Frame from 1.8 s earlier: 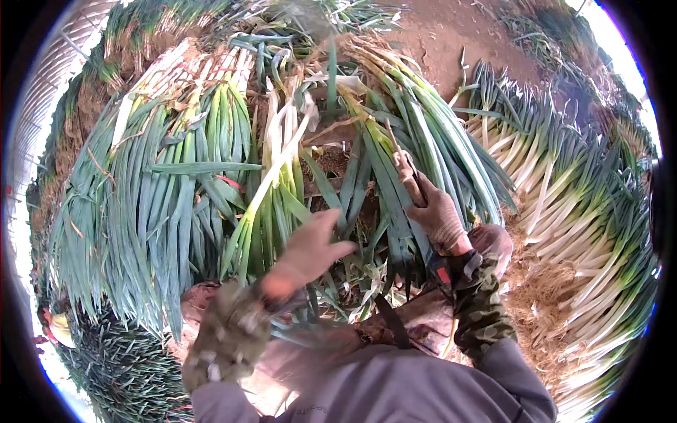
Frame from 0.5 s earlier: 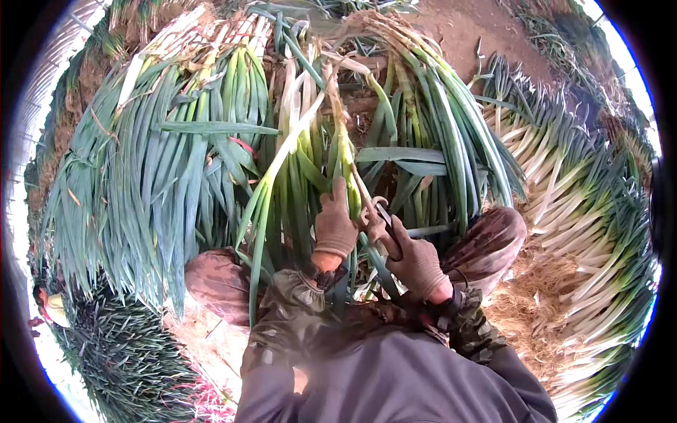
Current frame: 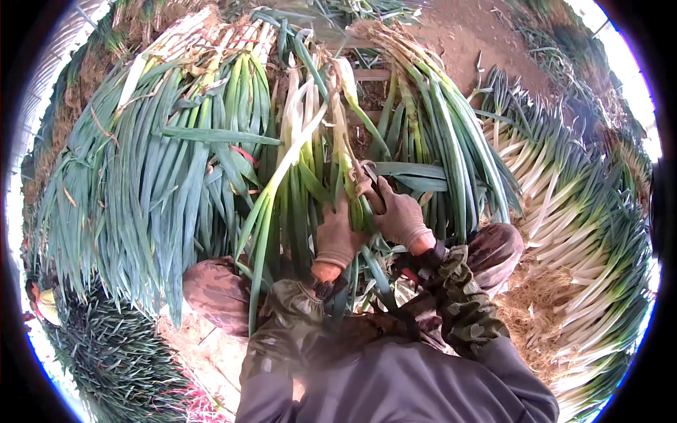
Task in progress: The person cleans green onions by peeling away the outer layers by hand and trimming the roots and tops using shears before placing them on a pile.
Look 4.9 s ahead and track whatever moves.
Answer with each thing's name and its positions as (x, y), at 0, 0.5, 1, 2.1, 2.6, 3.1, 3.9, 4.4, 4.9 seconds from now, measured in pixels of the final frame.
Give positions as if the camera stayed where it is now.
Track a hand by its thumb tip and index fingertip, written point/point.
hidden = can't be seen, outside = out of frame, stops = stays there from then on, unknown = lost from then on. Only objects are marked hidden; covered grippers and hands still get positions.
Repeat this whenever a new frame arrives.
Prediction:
long-tipped metal hand tool: (368, 188) (352, 135) (378, 161) (449, 179) (487, 172) (480, 180) (416, 228) (401, 195) (376, 145)
green onion: (345, 159) (342, 153) (352, 160) (317, 150) (329, 153) stops
green onion: hidden hidden hidden hidden (412, 104) (395, 115) (380, 162) (374, 162) (373, 165)
left hand: (367, 230)/(341, 190) (362, 234)/(342, 194) (360, 220)/(344, 185) (342, 204)/(338, 180) (456, 117)/(423, 95) (405, 152)/(390, 129) (381, 204)/(379, 198) (376, 214)/(371, 198) (374, 215)/(368, 200)
right hand: (376, 209)/(386, 177) (354, 145)/(365, 133) (382, 186)/(388, 159) (447, 211)/(454, 178) (482, 206)/(488, 172) (479, 225)/(485, 182) (425, 260)/(435, 224) (411, 222)/(415, 190) (387, 169)/(388, 143)

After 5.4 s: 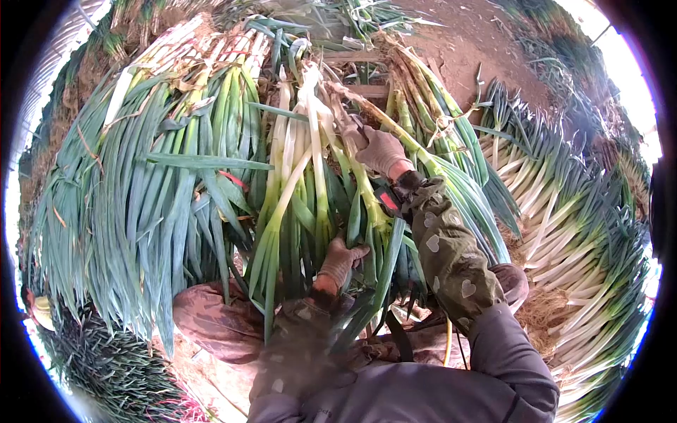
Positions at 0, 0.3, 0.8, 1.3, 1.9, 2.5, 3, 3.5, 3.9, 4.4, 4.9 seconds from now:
long-tipped metal hand tool: (350, 130) (384, 184) (413, 242) (413, 264) (429, 291) (469, 230) (474, 231) (420, 273) (405, 303) (397, 279) (396, 269)
green onion: (368, 196) (373, 202) (373, 192) (366, 194) (381, 216) (388, 216) (388, 216) hidden hidden hidden hidden
green onion: (419, 153) (419, 153) (419, 153) (419, 153) (419, 153) (419, 153) (421, 156) (370, 206) (369, 212) (367, 206) (365, 202)
left hand: (367, 247)/(362, 236) (361, 242)/(346, 227) (389, 211)/(366, 205) (392, 222)/(375, 213) (378, 224)/(377, 222) (448, 189)/(423, 180) (448, 177)/(417, 160) (391, 255)/(375, 221) (383, 267)/(366, 234) (379, 262)/(363, 229) (381, 264)/(356, 228)
right hand: (354, 141)/(366, 140) (397, 216)/(397, 187) (424, 279)/(424, 240) (422, 300)/(428, 260) (438, 319)/(444, 285) (469, 270)/(476, 228) (476, 275)/(479, 232) (434, 311)/(438, 267) (415, 340)/(427, 302) (410, 317)/(420, 274) (411, 301)/(417, 263)

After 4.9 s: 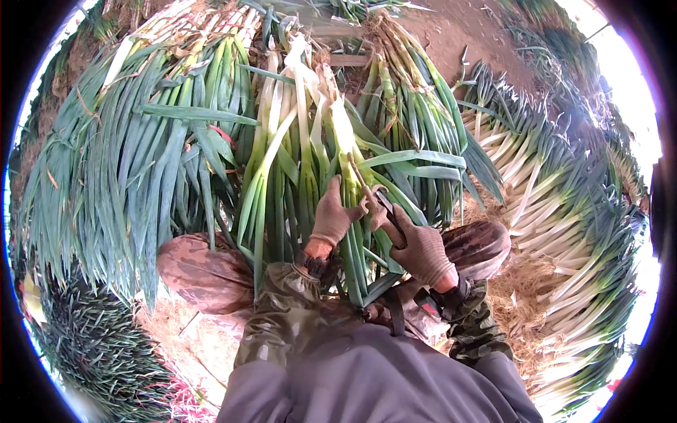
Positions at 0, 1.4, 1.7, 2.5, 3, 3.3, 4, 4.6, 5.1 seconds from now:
long-tipped metal hand tool: (379, 211) (370, 137) (409, 203) (416, 239) hidden hidden hidden hidden hidden
green onion: hidden hidden hidden hidden (363, 171) (361, 168) (357, 142) (374, 132) (363, 120)
green onion: (348, 157) (349, 152) (359, 164) (359, 178) (380, 177) (423, 135) (442, 137) (437, 140) (449, 132)
left hand: (364, 209)/(339, 175) (364, 212)/(347, 178) (375, 213)/(356, 180) (356, 204)/(360, 198) (381, 202)/(380, 192) (393, 193)/(391, 179) (368, 152)/(352, 142) (387, 148)/(369, 140) (385, 121)/(378, 116)
right hand: (395, 245)/(399, 206) (384, 171)/(382, 143) (421, 238)/(419, 192) (427, 268)/(430, 234) (381, 177)/(394, 171) (418, 138)/(415, 139) (434, 142)/(434, 143) (430, 150)/(430, 150) (441, 143)/(436, 141)

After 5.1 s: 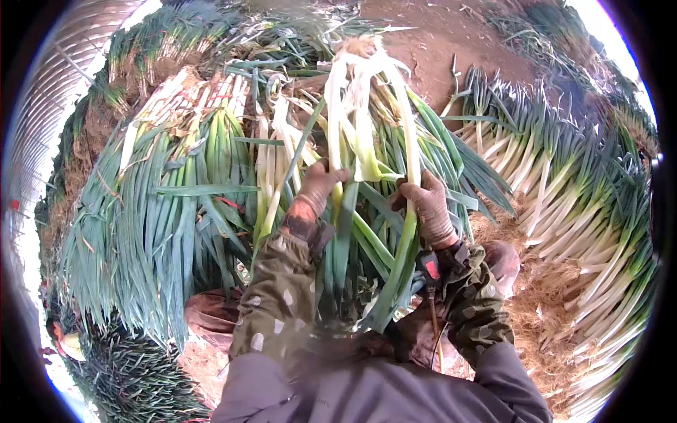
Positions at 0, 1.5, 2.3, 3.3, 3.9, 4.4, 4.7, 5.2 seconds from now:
green onion: (336, 174) (290, 172) (347, 204) (408, 196) (392, 192) (438, 182) (441, 187) (434, 192)
green onion: (414, 169) (421, 155) (389, 195) (417, 196) (400, 192) (446, 182) (450, 188) (443, 192)
onion outer skins and leaves: hidden hidden hidden (253, 111) (318, 147) (208, 92) (298, 225) (309, 22)
left hand: (354, 172)/(351, 167) (310, 183)/(298, 159) (360, 224)/(345, 207) (255, 21)/(248, 25) (336, 48)/(339, 46) (281, 26)/(278, 23) (375, 76)/(366, 60) (332, 148)/(325, 150)
right hand: (405, 184)/(402, 181) (408, 173)/(418, 160) (379, 178)/(375, 185) (396, 230)/(396, 213) (383, 239)/(387, 235) (422, 202)/(420, 199) (424, 204)/(425, 198) (417, 203)/(421, 193)

